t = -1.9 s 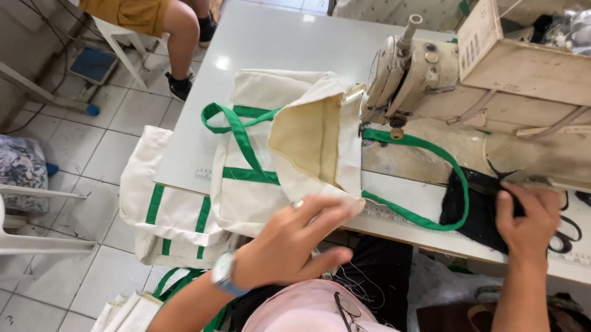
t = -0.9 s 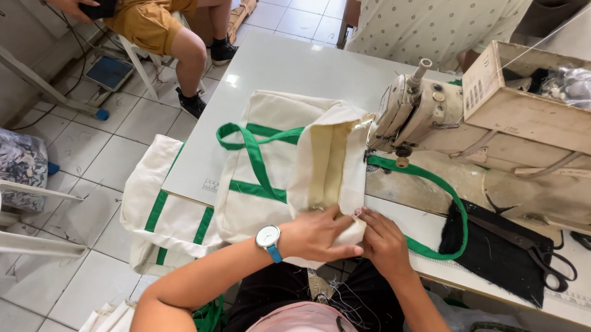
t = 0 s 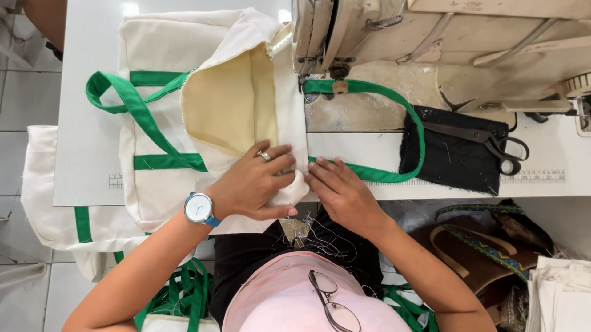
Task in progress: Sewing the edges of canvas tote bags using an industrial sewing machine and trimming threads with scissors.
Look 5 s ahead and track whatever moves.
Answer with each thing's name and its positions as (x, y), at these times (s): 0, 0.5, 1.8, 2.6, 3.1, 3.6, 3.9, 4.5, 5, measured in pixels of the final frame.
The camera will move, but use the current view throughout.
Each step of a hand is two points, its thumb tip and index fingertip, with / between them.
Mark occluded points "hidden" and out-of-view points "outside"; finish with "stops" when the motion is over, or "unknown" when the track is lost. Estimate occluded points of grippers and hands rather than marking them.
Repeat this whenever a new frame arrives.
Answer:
white canvas tote bag with green handles: (214, 118) (201, 92) (205, 79) (226, 53) (222, 58) (206, 136) (207, 139) (183, 83) (213, 49)
left hand: (297, 214)/(293, 179) (294, 188)/(289, 157) (313, 177)/(308, 170) (182, 124)/(172, 110) (250, 77)/(235, 71) (248, 236)/(250, 231) (150, 251)/(163, 242) (80, 69)/(52, 50) (296, 141)/(309, 134)
right hand: (311, 190)/(304, 176) (313, 168)/(303, 154) (314, 134)/(316, 128) (303, 142)/(303, 146) (305, 144)/(306, 152) (307, 144)/(310, 152) (317, 158)/(303, 151) (302, 167)/(305, 143) (297, 160)/(298, 150)

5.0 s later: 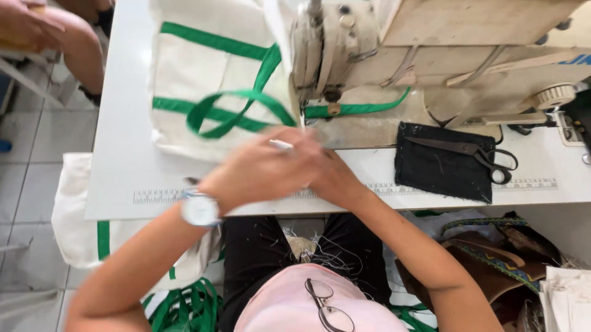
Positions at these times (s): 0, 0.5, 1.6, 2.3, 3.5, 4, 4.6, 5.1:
white canvas tote bag with green handles: (226, 78) (201, 134) (211, 109) (213, 108) (211, 111) (217, 110) (218, 97) (226, 162)
large dark scissors: (469, 150) (469, 150) (469, 150) (464, 153) (350, 151) (459, 163) stops
left hand: (295, 152)/(305, 145) (283, 252)/(266, 252) (292, 130)/(288, 131) (267, 116)/(270, 120) (266, 131)/(273, 140) (288, 245)/(289, 234) (232, 140)/(260, 140) (315, 232)/(302, 223)
right hand: (300, 176)/(301, 166) (300, 178)/(293, 176) (300, 174)/(293, 170) (404, 149)/(406, 133) (310, 128)/(318, 130) (415, 148)/(418, 137) (297, 169)/(298, 153) (307, 192)/(309, 193)

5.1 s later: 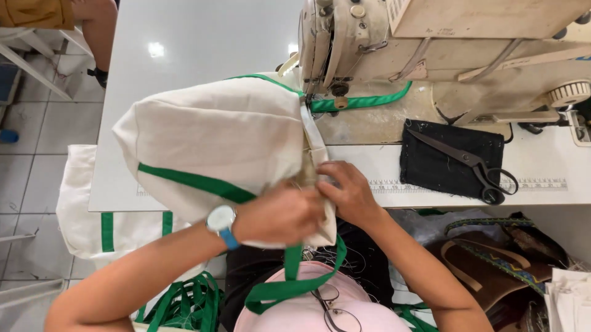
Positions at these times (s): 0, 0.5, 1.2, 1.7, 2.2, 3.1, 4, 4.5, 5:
white canvas tote bag with green handles: (231, 152) (209, 113) (204, 106) (216, 129) (221, 122) (219, 121) (215, 122) (216, 101) (214, 77)
left hand: (320, 225)/(307, 216) (266, 170)/(267, 147) (273, 156)/(288, 141) (283, 280)/(288, 242) (289, 218)/(284, 214) (272, 200)/(277, 190) (296, 174)/(312, 156) (297, 142)/(306, 130) (290, 106)/(296, 97)
right hand: (313, 185)/(314, 186) (294, 194)/(283, 191) (300, 209)/(301, 202) (312, 193)/(314, 187) (315, 194)/(313, 192) (283, 192)/(284, 191) (307, 193)/(310, 195) (308, 167)/(309, 167) (308, 132)/(308, 134)

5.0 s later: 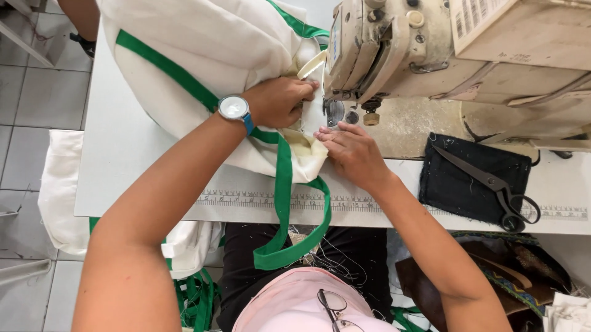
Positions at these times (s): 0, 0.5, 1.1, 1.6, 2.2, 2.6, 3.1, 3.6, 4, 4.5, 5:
white canvas tote bag with green handles: (217, 74) (187, 47) (208, 171) (212, 156) (223, 154) (227, 157) (232, 162) (228, 159) (225, 171) (225, 171) (217, 183)
large dark scissors: (492, 184) (492, 184) (492, 184) (492, 184) (491, 183) (421, 176) (357, 155) (402, 176) (489, 180) stops
left hand: (301, 111)/(308, 100) (288, 69)/(264, 64) (324, 234)/(328, 229) (292, 117)/(281, 110) (300, 105)/(297, 106) (295, 96)/(293, 103) (300, 115)/(300, 122) (300, 116)/(299, 123) (318, 291)/(310, 293) (326, 286)/(331, 275) (289, 244)/(296, 240)
right hand: (321, 145)/(320, 145) (325, 134)/(324, 135) (318, 172)/(305, 160) (321, 172)/(304, 163) (441, 170)/(450, 150) (372, 147)/(375, 140) (309, 129)/(320, 127) (359, 149)/(365, 144) (445, 156)/(435, 142) (375, 207)/(369, 189) (354, 192)/(344, 173)

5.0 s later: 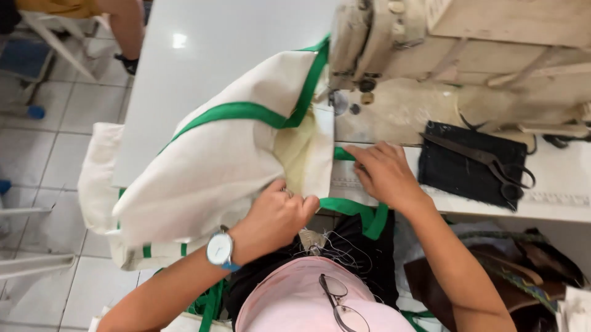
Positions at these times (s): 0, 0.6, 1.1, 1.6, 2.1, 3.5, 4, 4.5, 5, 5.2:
white canvas tote bag with green handles: (235, 152) (234, 148) (240, 151) (240, 147) (245, 137) (239, 106) (250, 118) (251, 118) (251, 103) (251, 85)
left hand: (295, 211)/(302, 207) (315, 158)/(316, 139) (326, 151)/(333, 126) (322, 155)/(324, 127) (323, 138)/(323, 111) (288, 167)/(268, 163) (330, 175)/(335, 163) (320, 174)/(331, 162) (319, 155)/(331, 143) (316, 135)/(330, 126)
right hand: (356, 170)/(347, 152) (324, 175)/(317, 169) (350, 162)/(343, 156) (336, 171)/(326, 164) (338, 158)/(325, 147) (346, 145)/(341, 127) (327, 172)/(330, 174) (327, 169)/(331, 173) (335, 148)/(331, 150) (332, 134)/(329, 133)

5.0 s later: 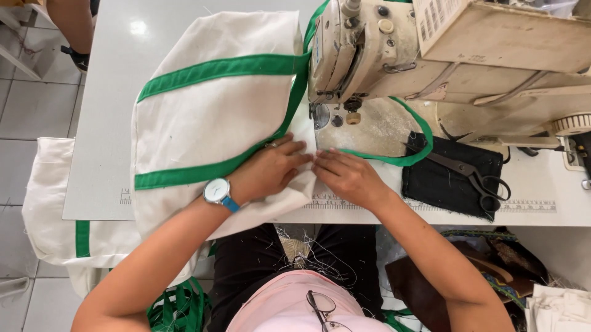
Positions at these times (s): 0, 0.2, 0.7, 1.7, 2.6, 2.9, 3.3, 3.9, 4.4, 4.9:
white canvas tote bag with green handles: (223, 122) (223, 100) (222, 80) (212, 78) (216, 80) (218, 74) (214, 117) (219, 112) (227, 97) (231, 106)
left hand: (300, 172)/(313, 159) (296, 150)/(311, 140) (263, 72)/(264, 63) (260, 38)/outside (292, 45)/(291, 69) (256, 70)/(242, 63) (257, 234)/(263, 223) (270, 152)/(252, 135) (262, 146)/(250, 136) (234, 203)/(238, 201)
right hand: (318, 168)/(314, 169) (314, 151)/(310, 150) (315, 132)/(309, 130) (309, 140)/(306, 132) (311, 138)/(308, 131) (313, 138)/(308, 127) (315, 144)/(309, 132) (306, 177)/(299, 168) (296, 175)/(300, 169) (298, 175)/(290, 152)

